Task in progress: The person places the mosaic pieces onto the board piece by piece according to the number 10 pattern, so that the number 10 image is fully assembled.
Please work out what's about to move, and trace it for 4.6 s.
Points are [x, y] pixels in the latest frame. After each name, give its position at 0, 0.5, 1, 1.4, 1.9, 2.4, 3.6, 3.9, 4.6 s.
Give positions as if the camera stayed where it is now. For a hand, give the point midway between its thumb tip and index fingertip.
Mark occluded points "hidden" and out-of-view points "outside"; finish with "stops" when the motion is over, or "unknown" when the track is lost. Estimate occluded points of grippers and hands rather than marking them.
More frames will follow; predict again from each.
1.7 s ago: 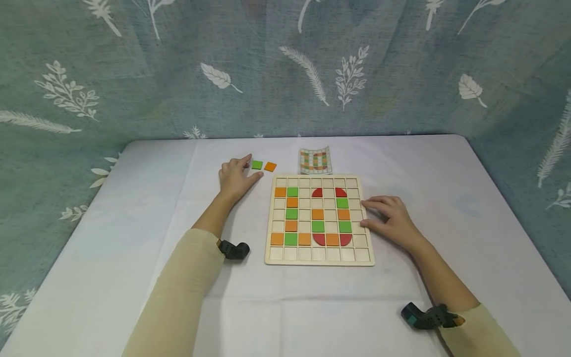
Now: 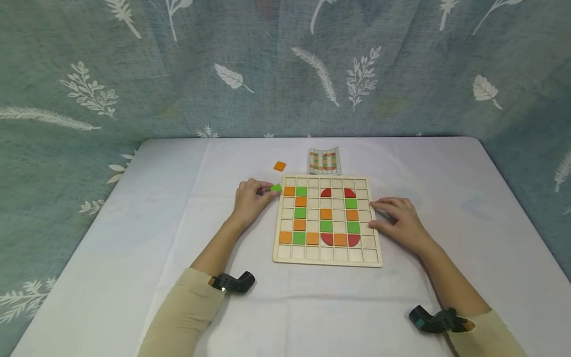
green square mosaic tile: [277, 187] [291, 190] [311, 194] [320, 198] [326, 202] stops
left hand: [265, 190] [279, 193] [300, 195] [308, 199] [314, 202] [310, 196] [268, 165] [269, 170] [262, 172]

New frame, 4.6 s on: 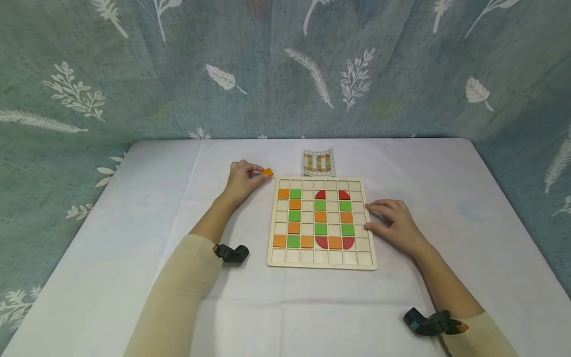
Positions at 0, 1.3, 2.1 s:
orange square mosaic tile: [267, 172] [324, 186] [331, 195]
left hand: [256, 174] [311, 187] [318, 194]

